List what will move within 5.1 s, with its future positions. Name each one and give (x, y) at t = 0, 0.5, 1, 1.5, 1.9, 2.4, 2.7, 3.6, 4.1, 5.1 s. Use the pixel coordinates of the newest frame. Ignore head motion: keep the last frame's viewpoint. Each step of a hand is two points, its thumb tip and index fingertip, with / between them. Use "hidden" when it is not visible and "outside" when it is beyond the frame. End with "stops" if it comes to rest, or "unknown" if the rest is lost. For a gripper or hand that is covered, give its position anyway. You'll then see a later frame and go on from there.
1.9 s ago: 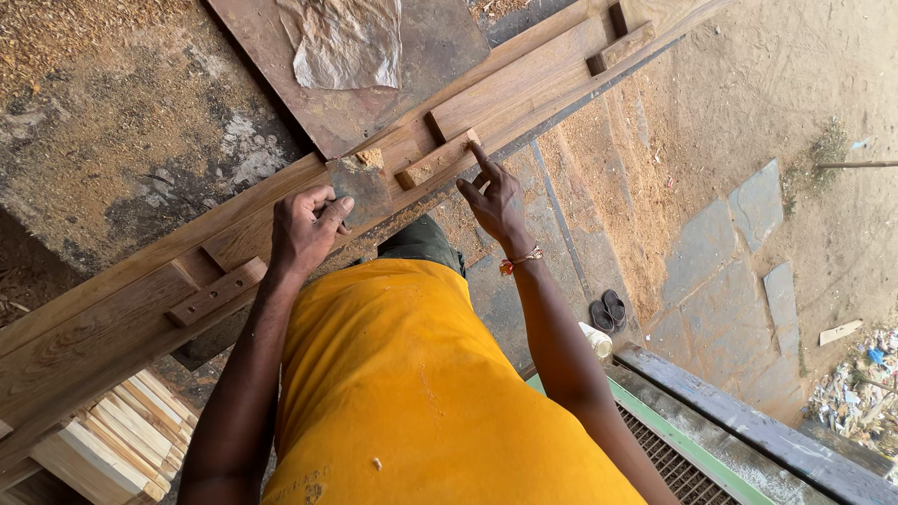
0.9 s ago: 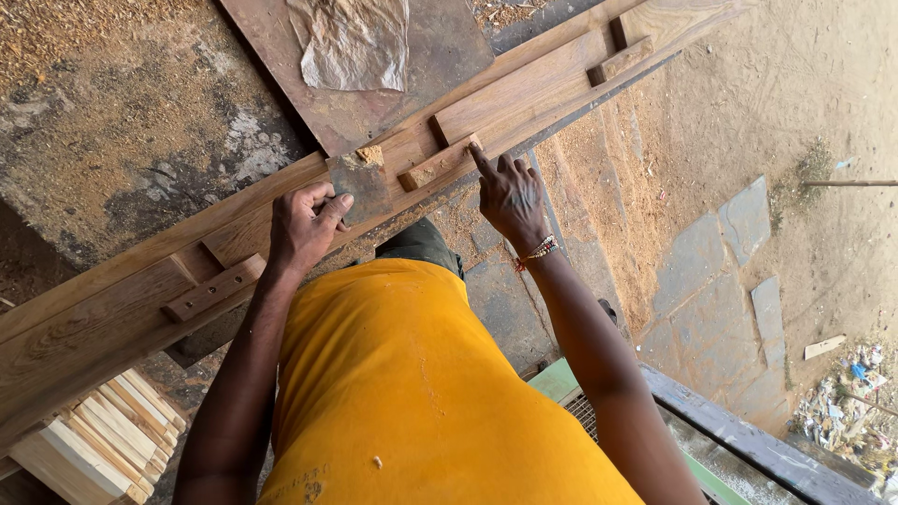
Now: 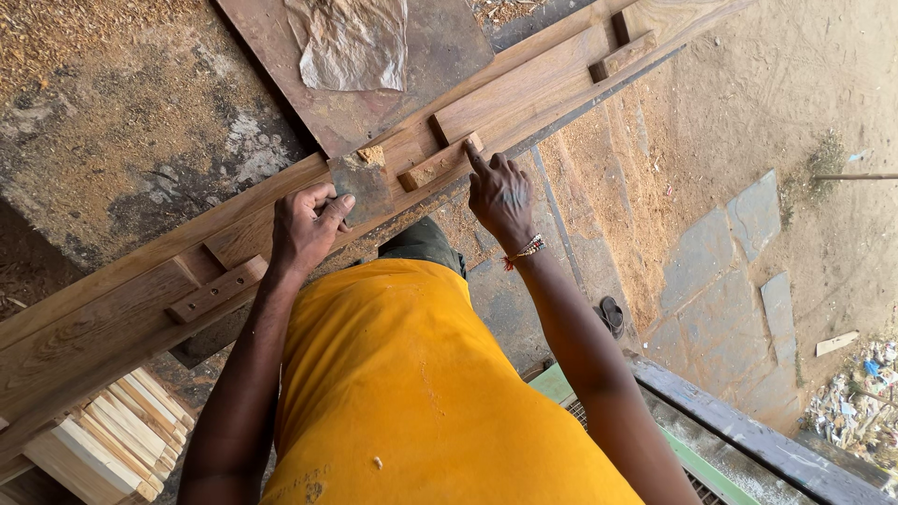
flat metal putty scraper: (359, 189) (358, 191) (358, 192) (358, 190) (358, 188) (335, 178) (323, 201) (305, 245) (253, 246) (273, 241)
left hand: (358, 186)/(345, 214) (357, 190)/(341, 218) (356, 190)/(342, 217) (358, 189)/(340, 217) (355, 185)/(344, 213) (331, 183)/(330, 201) (322, 214)/(324, 225) (300, 256)/(308, 265) (244, 257)/(249, 267) (267, 261)/(271, 272)
right hand: (470, 165)/(463, 130) (464, 180)/(463, 142) (465, 175)/(457, 147) (482, 168)/(469, 136) (492, 158)/(480, 133) (505, 134)/(521, 102) (485, 93)/(492, 58) (392, 236)/(386, 211) (410, 249)/(422, 217) outside

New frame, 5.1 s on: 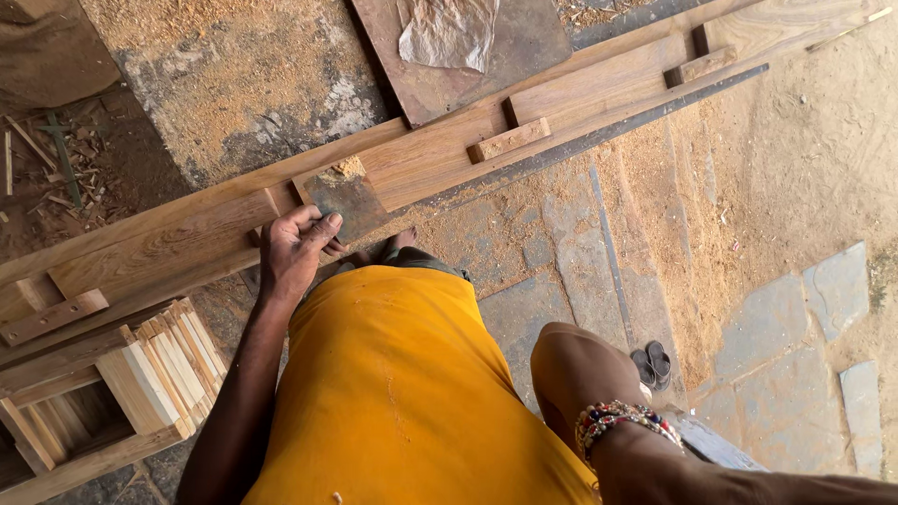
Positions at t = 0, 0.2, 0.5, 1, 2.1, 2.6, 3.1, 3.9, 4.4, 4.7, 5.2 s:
flat metal putty scraper: (345, 201) (356, 207) (387, 199) (514, 197) (484, 206) (519, 184) (512, 193) (538, 167) (532, 175) (553, 158) (564, 173)
left hand: (337, 217)/(337, 230) (345, 221)/(345, 234) (377, 213)/(380, 220) (478, 211)/(478, 228) (370, 182)/(374, 197) (368, 182)/(369, 198) (370, 178)/(372, 191) (371, 176)/(372, 190) (374, 169)/(376, 184) (374, 165)/(379, 179) (371, 171)/(374, 185)
right hand: outside outside (533, 191)/(579, 141) (525, 203)/(529, 178) (481, 212)/(472, 198) (530, 201)/(514, 175) (519, 203)/(505, 183) (546, 178)/(530, 152) (542, 181)/(524, 162) (559, 162)/(540, 145) (566, 169)/(552, 156)

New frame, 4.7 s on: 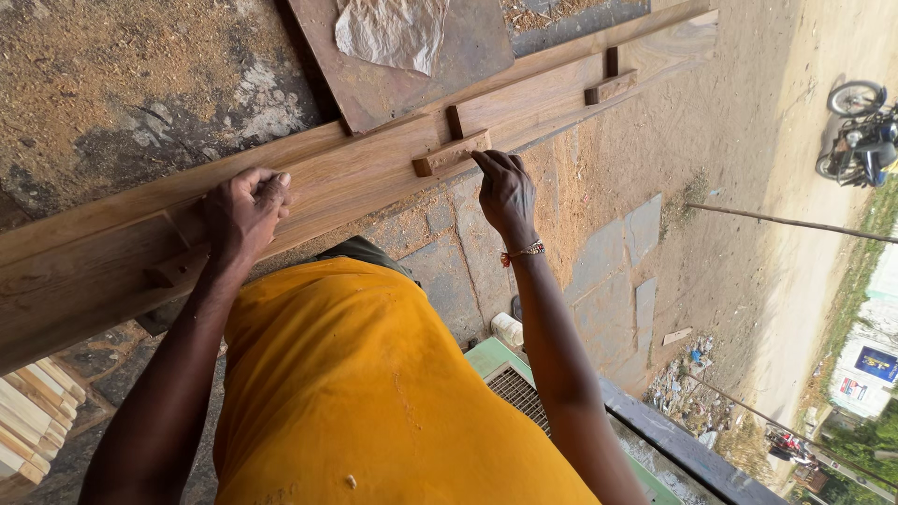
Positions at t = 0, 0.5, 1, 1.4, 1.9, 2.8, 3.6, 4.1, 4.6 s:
flat metal putty scraper: (480, 159) (488, 172) (492, 148) (483, 164) (481, 160) (434, 207) (372, 207) (292, 237) (285, 255)
left hand: (294, 160)/(297, 173) (288, 165)/(289, 178) (290, 163)/(289, 176) (291, 161)/(289, 176) (287, 161)/(284, 176) (250, 160)/(240, 167) (206, 211)/(202, 217) (112, 217)/(114, 223) (120, 224)/(126, 234)
right hand: (485, 163)/(468, 143) (491, 169)/(478, 154) (496, 144)/(482, 129) (488, 158)/(471, 145) (491, 169)/(469, 147) (433, 219)/(428, 189) (367, 218)/(362, 189) (302, 238)/(290, 216) (283, 237)/(264, 236)

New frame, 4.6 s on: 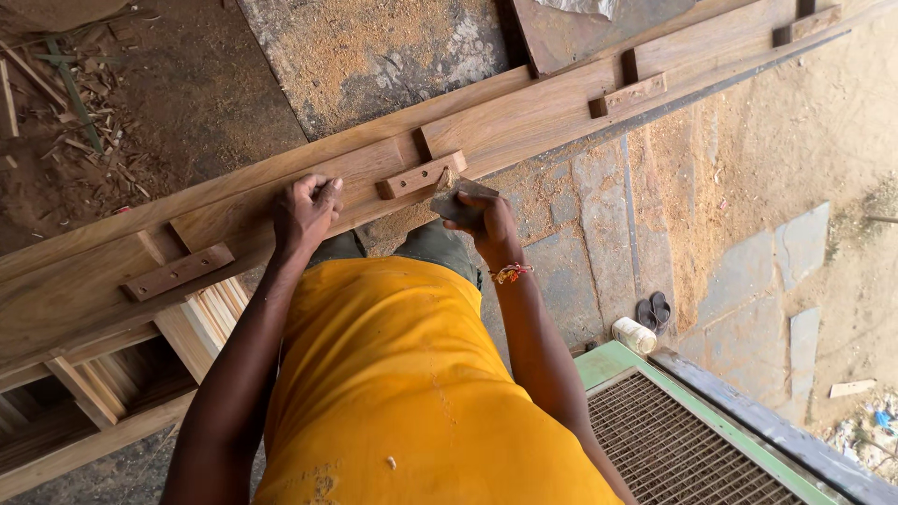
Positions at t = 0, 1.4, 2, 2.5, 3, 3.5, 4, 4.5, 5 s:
flat metal putty scraper: (462, 201) (472, 178) (477, 170) (477, 173) (472, 167) (479, 163) (448, 193) (447, 212) (355, 174)
left hand: (351, 161)/(349, 174) (350, 146)/(350, 153) (350, 142)/(348, 152) (347, 140)/(349, 150) (350, 135)/(347, 146) (350, 139)/(352, 149) (458, 207)/(455, 222) (451, 227)/(428, 236) (376, 165)/(369, 187)
right hand: (463, 182)/(445, 183) (482, 185)/(455, 167) (485, 176)/(453, 160) (477, 180)/(445, 160) (479, 172)/(446, 154) (477, 155)/(457, 134) (458, 191)/(472, 153) (460, 206)/(463, 175) (450, 178)/(449, 137)

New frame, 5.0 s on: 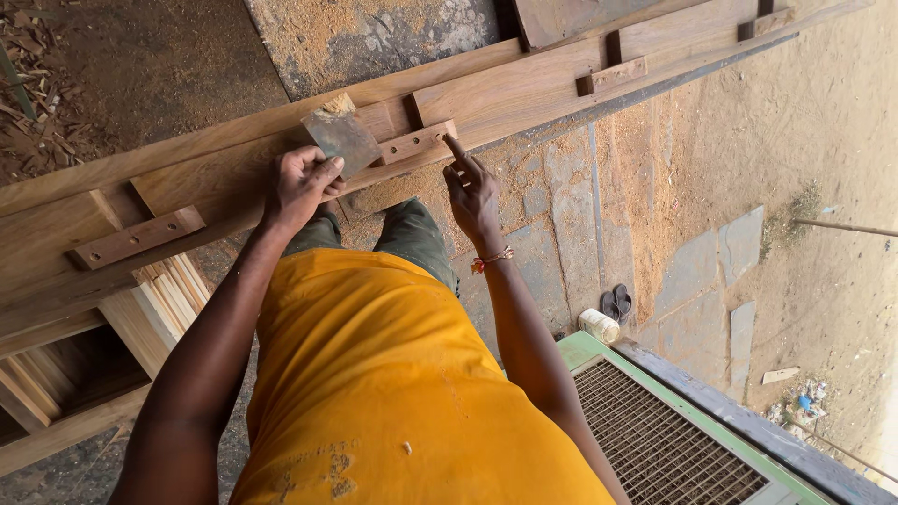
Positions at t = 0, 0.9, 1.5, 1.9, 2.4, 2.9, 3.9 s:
right hand: (437, 150)/(438, 107) (449, 166)/(428, 113) (442, 155)/(432, 110) (447, 162)/(427, 117) (429, 154)/(436, 101) (422, 162)/(420, 121) (424, 162)/(406, 117)

